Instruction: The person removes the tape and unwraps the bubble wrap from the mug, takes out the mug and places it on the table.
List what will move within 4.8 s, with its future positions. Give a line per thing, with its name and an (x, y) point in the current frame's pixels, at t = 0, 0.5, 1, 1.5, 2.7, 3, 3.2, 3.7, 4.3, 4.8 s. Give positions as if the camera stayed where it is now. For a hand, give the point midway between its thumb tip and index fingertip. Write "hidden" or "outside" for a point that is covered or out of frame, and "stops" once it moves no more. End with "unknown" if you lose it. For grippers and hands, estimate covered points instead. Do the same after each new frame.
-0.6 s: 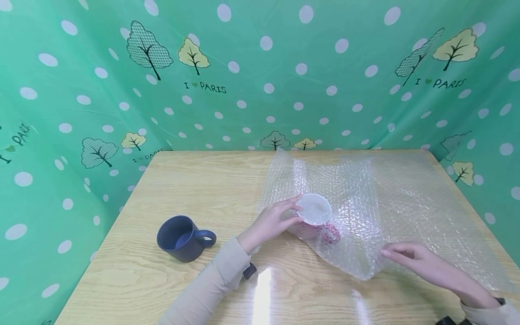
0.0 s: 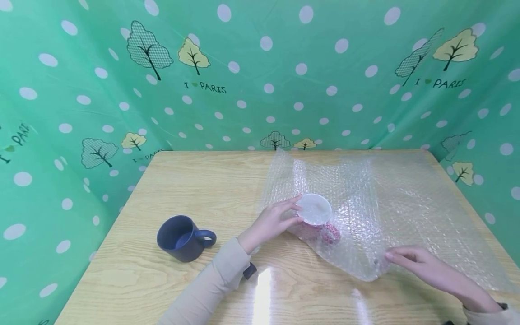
right hand: (386, 258) (387, 259) (385, 245) (374, 225) (337, 189) (326, 188) (321, 190) (318, 193) (318, 197) (318, 198)

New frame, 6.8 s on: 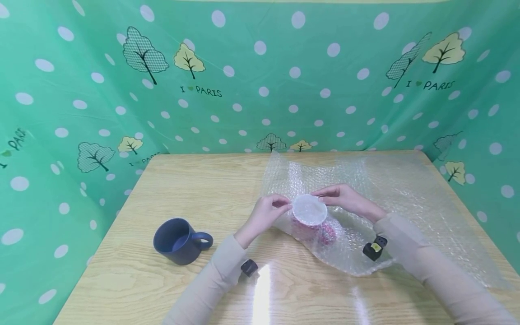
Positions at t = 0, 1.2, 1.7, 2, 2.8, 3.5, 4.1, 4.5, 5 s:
clear bubble wrap sheet: (327, 215) (326, 225) (325, 228) (324, 231) (322, 235) stops
left hand: (289, 206) (286, 216) (283, 222) (281, 227) (273, 241) (269, 249) (265, 253) (261, 257) (258, 255)

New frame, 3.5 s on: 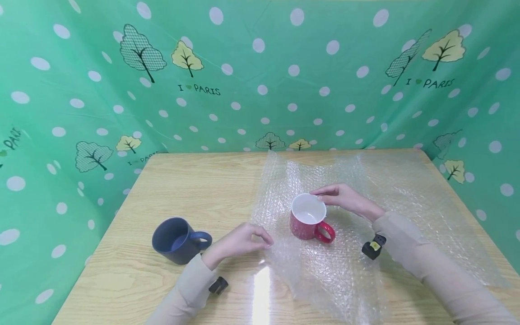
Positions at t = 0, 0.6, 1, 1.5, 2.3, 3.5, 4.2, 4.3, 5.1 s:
left hand: (268, 248) (264, 253) (260, 256) (257, 254) (260, 237) (295, 202) (312, 203) (313, 204) (310, 209)
right hand: (312, 198) (312, 198) (312, 198) (312, 198) (314, 198) (333, 211) (331, 221) (331, 222) (327, 231)

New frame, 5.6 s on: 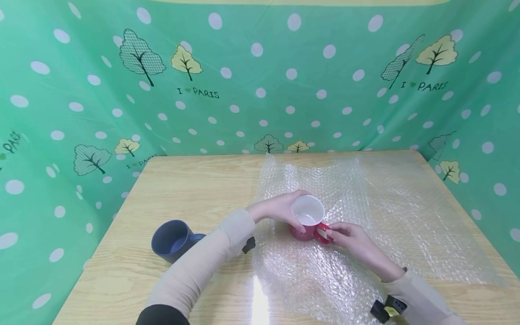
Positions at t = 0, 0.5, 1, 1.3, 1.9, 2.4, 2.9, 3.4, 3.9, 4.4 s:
red mug with white interior: (307, 218) (307, 218) (304, 213) (295, 207) (270, 195) (249, 190) (229, 189) (215, 191) (210, 196) (209, 199)
left hand: (306, 213) (304, 214) (300, 207) (292, 201) (266, 190) (243, 185) (222, 184) (207, 186) (201, 190) (199, 193)
right hand: (325, 234) (324, 234) (322, 227) (314, 220) (289, 207) (265, 200) (242, 198) (227, 199) (219, 203) (216, 207)

